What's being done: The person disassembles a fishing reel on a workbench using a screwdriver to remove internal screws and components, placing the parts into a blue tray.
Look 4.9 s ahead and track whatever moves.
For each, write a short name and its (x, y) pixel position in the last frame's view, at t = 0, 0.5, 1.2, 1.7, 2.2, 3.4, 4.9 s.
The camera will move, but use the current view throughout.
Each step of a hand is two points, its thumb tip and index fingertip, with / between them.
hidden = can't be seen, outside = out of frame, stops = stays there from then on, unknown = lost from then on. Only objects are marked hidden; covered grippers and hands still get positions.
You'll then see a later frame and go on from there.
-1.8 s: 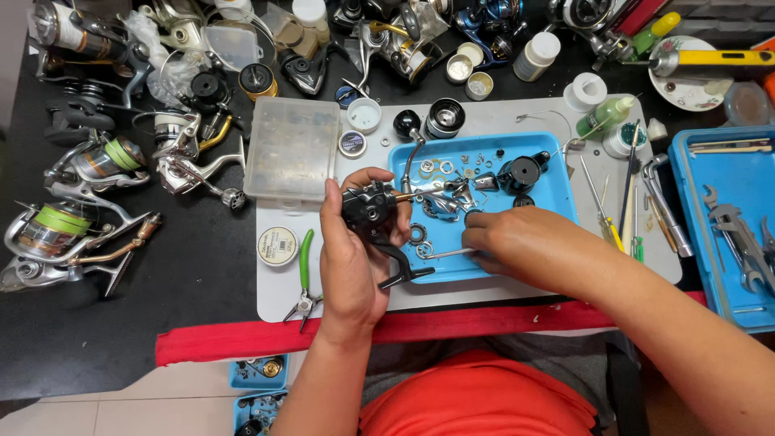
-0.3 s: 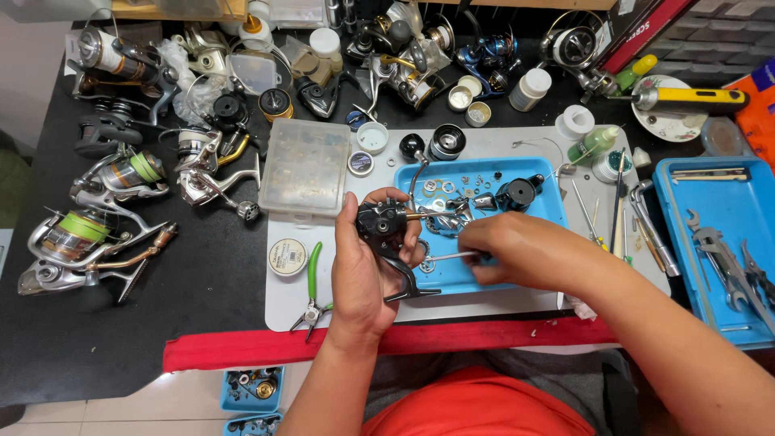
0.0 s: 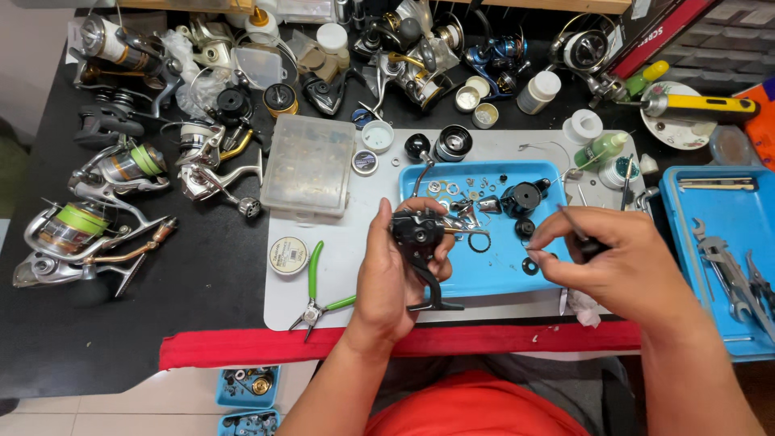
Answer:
black fishing reel body: (415, 233) (478, 263) (489, 270) (485, 268) (478, 271) (485, 267) (493, 271)
green and black screwdriver: (586, 243) (546, 283) (559, 298) (538, 328) (616, 322) (510, 303) (538, 299)
tiny silver screw: (528, 249) (479, 272) (493, 284) hidden hidden hidden hidden
left hand: (387, 199)/(442, 215) (458, 240)/(500, 251) (454, 250)/(515, 256) (441, 250)/(513, 258) (513, 276)/(510, 264) (500, 309)/(503, 276) (513, 281)/(506, 253)
right hand: (542, 260)/(538, 256) (480, 281)/(485, 276) (499, 291)/(502, 294) (493, 309)/(493, 290) (547, 311)/(547, 286) (487, 310)/(494, 299) (507, 290)/(514, 295)

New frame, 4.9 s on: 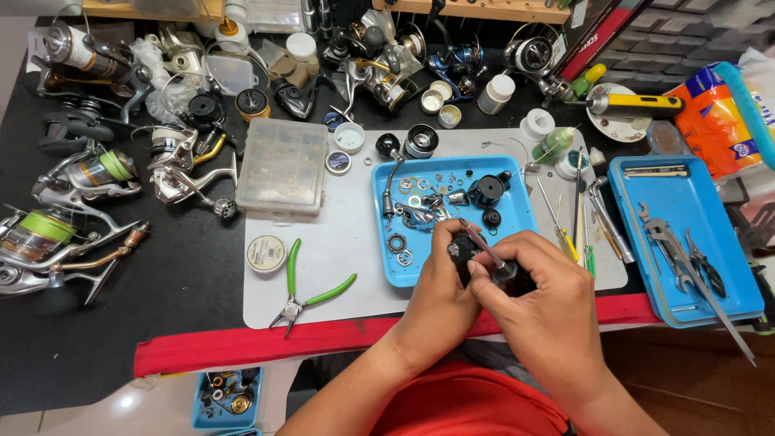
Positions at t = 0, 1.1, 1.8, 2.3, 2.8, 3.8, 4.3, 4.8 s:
black fishing reel body: (464, 252) (462, 249) (464, 257) (455, 254) (447, 255) (456, 258) stops
green and black screwdriver: (504, 271) (497, 287) (524, 288) (548, 287) (540, 299) (540, 305) (534, 323) (529, 322)
left hand: (481, 259)/(475, 235) (481, 258)/(473, 233) (484, 273)/(485, 249) (487, 253)/(476, 255) (480, 253)/(468, 255) (486, 259)/(472, 253) stops
right hand: (476, 266)/(482, 269) (468, 272)/(465, 256) (489, 280)/(473, 268) (536, 298)/(526, 290) (552, 335)/(551, 290) (554, 324)/(549, 279) (532, 329)/(539, 332) (542, 308)/(521, 329)

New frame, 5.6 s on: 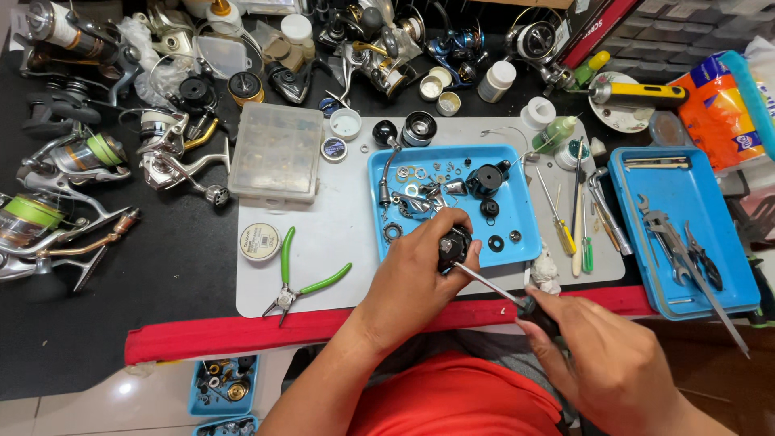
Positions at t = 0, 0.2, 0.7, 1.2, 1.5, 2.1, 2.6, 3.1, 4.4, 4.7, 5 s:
black fishing reel body: (453, 247) (452, 248) (454, 250) (455, 253) (456, 255) (455, 257) (454, 255) (455, 258) (482, 178) (502, 173) (491, 187)
green and black screwdriver: (528, 306) (525, 311) (525, 310) (527, 313) (527, 318) (526, 317) (529, 313) (532, 314) (555, 250) (577, 238) (549, 184)
left hand: (478, 248)/(468, 230) (477, 247)/(468, 230) (478, 249)/(471, 232) (481, 253)/(470, 235) (480, 254)/(471, 237) (480, 257)/(469, 240) (479, 256)/(468, 242) (487, 260)/(475, 245) (486, 194)/(483, 163) (498, 191)/(518, 162) (503, 192)/(511, 174)
right hand: (522, 328)/(530, 290) (535, 302)/(506, 338) (533, 316)/(516, 324) (530, 337)/(534, 302) (532, 339)/(538, 323) (530, 335)/(537, 317) (532, 336)/(535, 322) (540, 334)/(539, 321) (563, 254)/(571, 237) (580, 229)/(590, 204) (539, 211)/(539, 192)

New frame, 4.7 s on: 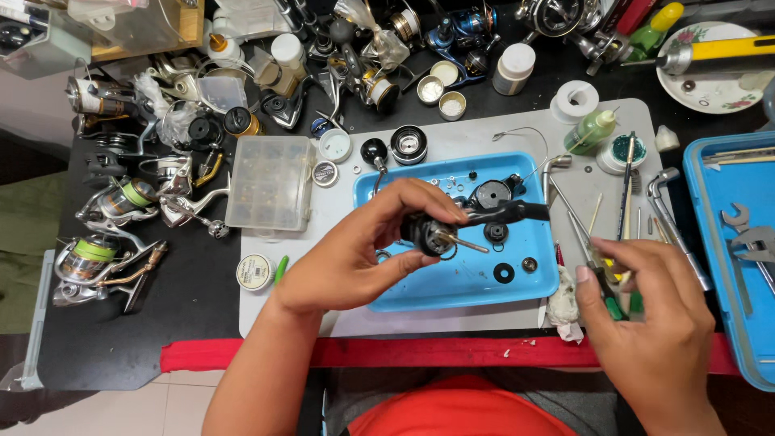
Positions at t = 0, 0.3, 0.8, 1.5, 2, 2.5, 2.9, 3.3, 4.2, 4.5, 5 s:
black fishing reel body: (430, 233) (437, 238) (428, 214) (404, 202) (426, 204) (430, 207) (427, 208) (416, 224) (423, 228) stops
green and black screwdriver: (599, 274) (559, 197) stops
left hand: (429, 252)/(446, 221) (439, 251)/(451, 228) (426, 226)/(442, 193) (415, 217)/(419, 182) (432, 220)/(434, 185) (432, 221)/(439, 186) (437, 221)/(443, 179) (430, 223)/(427, 201) (440, 233)/(435, 206) stops
right hand: (586, 272)/(601, 241) (506, 263)/(502, 241) (489, 239)/(488, 223) (442, 215)/(440, 199) (468, 196)/(473, 205) (471, 204)/(478, 216) (460, 216)/(461, 210) (446, 237)/(440, 229) (448, 228)/(456, 232) (448, 231)/(452, 223) (451, 222)/(463, 234)

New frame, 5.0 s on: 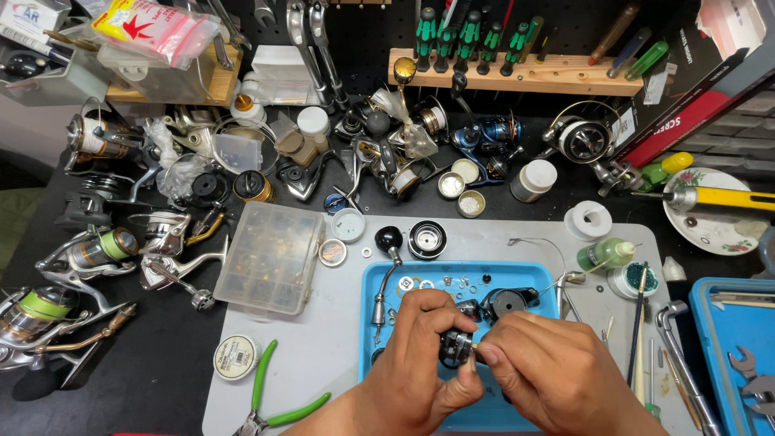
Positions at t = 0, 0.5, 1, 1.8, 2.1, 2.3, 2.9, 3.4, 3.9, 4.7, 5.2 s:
right hand: (484, 347)/(493, 359) (484, 348)/(491, 358) (478, 358)/(477, 336) (489, 345)/(497, 360) (488, 348)/(494, 360) (490, 347)/(492, 355) (481, 349)/(487, 355) (483, 343)/(488, 351) (478, 349)/(484, 348) (479, 353)/(482, 344) (487, 343)/(489, 354)

